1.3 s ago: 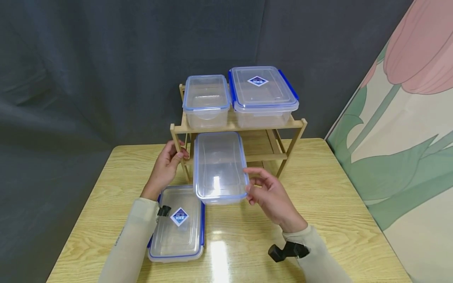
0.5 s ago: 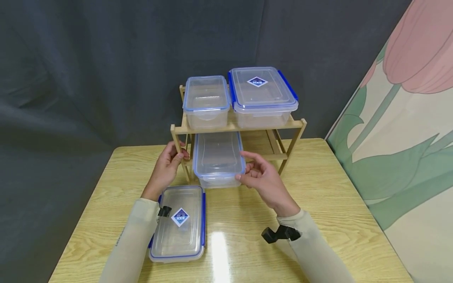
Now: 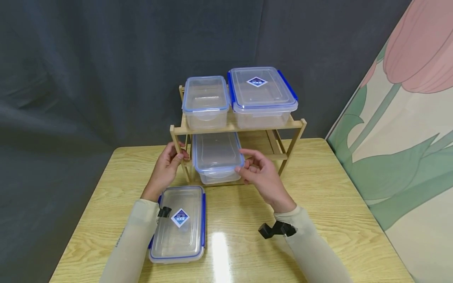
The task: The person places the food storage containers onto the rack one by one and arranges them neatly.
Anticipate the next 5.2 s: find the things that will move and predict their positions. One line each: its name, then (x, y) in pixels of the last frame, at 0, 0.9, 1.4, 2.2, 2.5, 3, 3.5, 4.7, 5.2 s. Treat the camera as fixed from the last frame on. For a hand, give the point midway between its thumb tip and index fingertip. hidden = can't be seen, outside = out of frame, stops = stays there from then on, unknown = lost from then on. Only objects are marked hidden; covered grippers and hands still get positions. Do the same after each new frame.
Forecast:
right hand: (243, 161) (239, 157) (238, 154) (235, 174) (229, 187) (217, 208) (208, 225) (203, 246) (201, 246)

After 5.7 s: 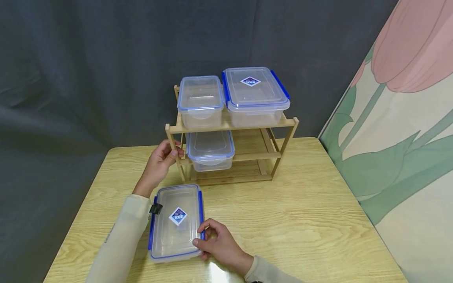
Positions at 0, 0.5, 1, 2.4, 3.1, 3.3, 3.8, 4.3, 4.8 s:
large clear food container with dark blue clips: (178, 222) (183, 223) (187, 226) (219, 218) (239, 214) (248, 210) (269, 199) (275, 181) (268, 168)
right hand: (200, 240) (207, 239) (215, 240) (251, 232) (272, 229) (281, 227) (303, 221) (308, 202) (299, 185)

